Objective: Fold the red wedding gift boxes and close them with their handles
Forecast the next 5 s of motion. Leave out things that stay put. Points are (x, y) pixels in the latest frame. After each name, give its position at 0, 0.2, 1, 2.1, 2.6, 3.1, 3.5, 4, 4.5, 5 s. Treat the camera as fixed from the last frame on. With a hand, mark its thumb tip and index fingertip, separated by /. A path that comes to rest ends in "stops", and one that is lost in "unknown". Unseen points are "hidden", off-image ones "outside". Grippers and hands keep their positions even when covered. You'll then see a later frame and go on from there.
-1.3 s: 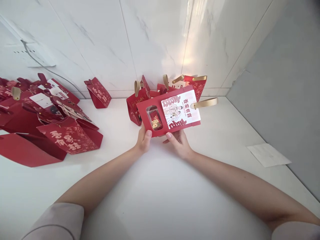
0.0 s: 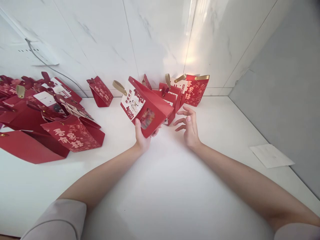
red gift box with window, white card and gold handle: (146, 109) (151, 109) (163, 121) (164, 130) (164, 125) (164, 126) (164, 126) (165, 126) (162, 118) (162, 119)
left hand: (136, 118)/(156, 116) (140, 120)/(149, 112) (149, 120)/(152, 114) unknown
right hand: (188, 116)/(183, 107) (187, 116)/(181, 110) (178, 120)/(175, 112) (174, 128)/(170, 117) (172, 125)/(170, 118) (172, 124)/(171, 118) (172, 125)/(170, 117) (172, 125)/(170, 116) (173, 122)/(167, 115) (172, 124)/(167, 115)

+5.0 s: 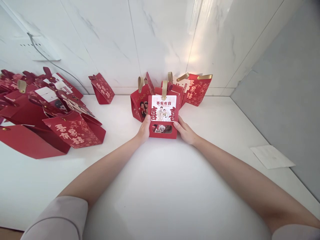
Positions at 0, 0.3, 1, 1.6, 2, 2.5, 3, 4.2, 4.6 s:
red gift box with window, white card and gold handle: (163, 117) (163, 117) (161, 126) (162, 125) (162, 119) (162, 119) (162, 119) (163, 117) (163, 119)
left hand: (150, 114)/(158, 110) (149, 114)/(159, 109) (150, 119)/(142, 101) (152, 125)/(143, 106) (151, 116)/(157, 112) (151, 116)/(157, 112) (151, 116)/(157, 112) (152, 116)/(156, 111) (147, 114)/(157, 114)
right hand: (174, 122)/(169, 114) (174, 122)/(169, 113) (171, 131)/(178, 109) (172, 129)/(178, 108) (171, 128)/(178, 106) (171, 128)/(179, 106) (171, 128)/(178, 106) (172, 125)/(178, 105) (175, 124)/(171, 112)

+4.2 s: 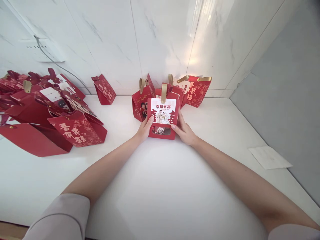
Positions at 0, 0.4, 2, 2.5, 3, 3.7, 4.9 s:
red gift box with window, white card and gold handle: (163, 117) (164, 120) (161, 121) (159, 123) (157, 122) (160, 117) (156, 123)
right hand: (171, 126)/(178, 107) (175, 125)/(171, 113) (166, 137)/(164, 118) (169, 135)/(168, 114) (174, 125)/(172, 115) (172, 124)/(168, 115) (166, 141)/(157, 135)

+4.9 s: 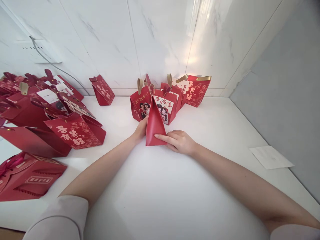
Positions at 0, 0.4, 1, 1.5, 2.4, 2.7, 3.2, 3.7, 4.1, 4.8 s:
red gift box with window, white card and gold handle: (155, 124) (156, 123) (153, 111) (154, 112) (162, 126) (162, 126) (158, 123) (157, 134) (167, 143) (165, 143)
left hand: (152, 116)/(157, 117) (154, 118)/(156, 116) (137, 105)/(156, 104) (146, 108)/(164, 106) (154, 120)/(169, 118) (150, 119)/(168, 118) (139, 102)/(156, 110) (158, 122)/(159, 117) (169, 135)/(170, 133) (167, 134)/(166, 130)
right hand: (166, 142)/(156, 136) (166, 141)/(157, 135) (173, 131)/(176, 118) (176, 124)/(176, 113) (164, 142)/(163, 131) (164, 142)/(166, 130) (165, 142)/(159, 138) (171, 133)/(169, 128) (168, 141)/(174, 100) (189, 134)/(183, 133)

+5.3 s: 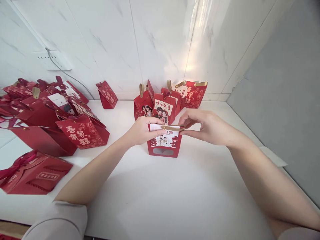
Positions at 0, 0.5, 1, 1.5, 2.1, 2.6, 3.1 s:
red gift box with window, white card and gold handle: (165, 141) (165, 142) (166, 141) (166, 142) (166, 144) (158, 145) (152, 141)
left hand: (167, 132)/(166, 129) (167, 133)/(168, 129) (165, 129)/(164, 129) (165, 130)/(162, 134) (164, 130)/(162, 134) (141, 115)/(149, 112) (153, 131)/(144, 139)
right hand: (182, 134)/(181, 129) (179, 131)/(172, 114) (169, 131)/(171, 130) (170, 132)/(172, 131) (169, 132)/(173, 133) (174, 130)/(178, 152) (161, 156)/(162, 164)

